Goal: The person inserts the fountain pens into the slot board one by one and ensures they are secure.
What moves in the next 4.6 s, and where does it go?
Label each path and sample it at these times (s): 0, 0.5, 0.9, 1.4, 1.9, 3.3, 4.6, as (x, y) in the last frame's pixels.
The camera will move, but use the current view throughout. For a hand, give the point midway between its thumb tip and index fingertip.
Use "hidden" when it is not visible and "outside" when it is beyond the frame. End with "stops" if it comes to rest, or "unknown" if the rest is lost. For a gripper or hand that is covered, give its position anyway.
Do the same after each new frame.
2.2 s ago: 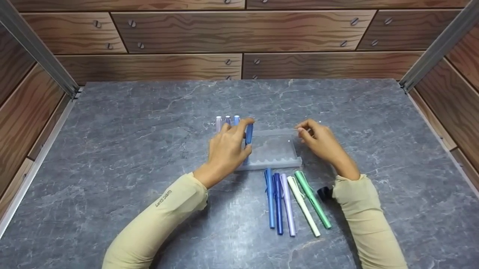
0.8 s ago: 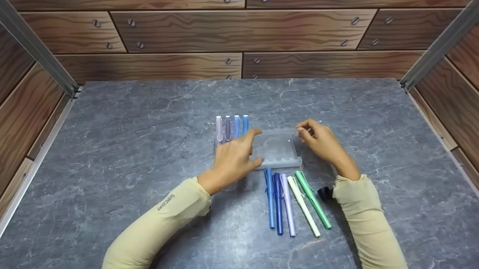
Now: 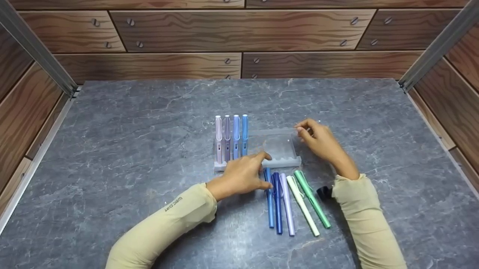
left hand: (278, 176) (276, 181) (274, 181) (273, 184) (274, 183) (274, 185) (277, 176)

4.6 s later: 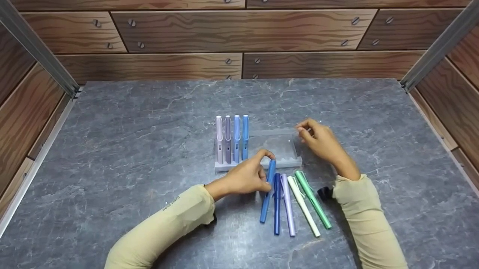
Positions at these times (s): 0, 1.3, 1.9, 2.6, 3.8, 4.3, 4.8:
steel blue fountain pen: (268, 191) (262, 162) (259, 150) (257, 139) stops
left hand: (278, 176) (271, 149) (267, 140) (264, 133) (264, 134) (263, 131) (273, 140)

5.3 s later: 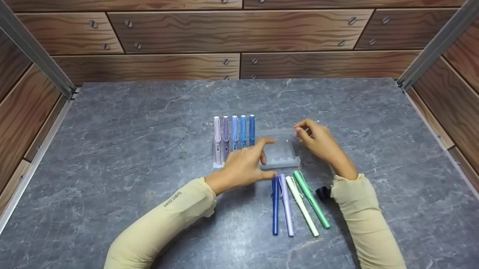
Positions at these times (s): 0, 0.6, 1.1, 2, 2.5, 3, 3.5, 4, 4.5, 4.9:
navy fountain pen: (275, 204) (275, 204) (275, 204) (275, 203) (275, 204) (275, 201) (277, 197) (277, 187) (275, 167) (270, 153)
left hand: (282, 161) (285, 180) (282, 185) (280, 187) (280, 188) (281, 186) (285, 182) (287, 172) (280, 154) (274, 142)

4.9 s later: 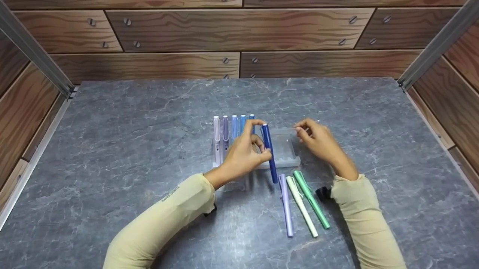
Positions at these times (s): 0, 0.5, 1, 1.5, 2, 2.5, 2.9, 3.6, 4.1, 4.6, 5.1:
navy fountain pen: (270, 153) (267, 140) (263, 135) (261, 136) (262, 138) (263, 139) (262, 137) (263, 132) stops
left hand: (274, 142) (271, 131) (269, 128) (268, 130) (269, 133) (269, 134) (269, 132) (282, 147) (292, 168) (290, 184) (288, 187)

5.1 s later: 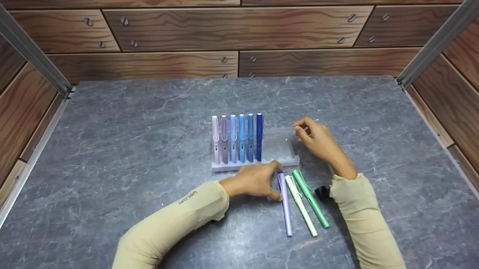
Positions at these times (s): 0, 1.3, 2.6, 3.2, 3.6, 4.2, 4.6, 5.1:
lavender fountain pen: (286, 205) (277, 196) (277, 171) (272, 151) (268, 142) (271, 135) stops
left hand: (287, 186) (285, 182) (284, 159) (276, 141) (274, 134) (276, 129) (278, 131) (278, 133)

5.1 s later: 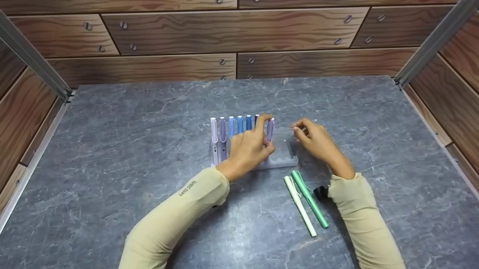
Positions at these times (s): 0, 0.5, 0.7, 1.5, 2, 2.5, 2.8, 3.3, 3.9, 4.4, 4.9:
left hand: (276, 133) (274, 131) (275, 130) (294, 151) (301, 167) (304, 182) (302, 185) (301, 190) (301, 192) (301, 192) (297, 193)

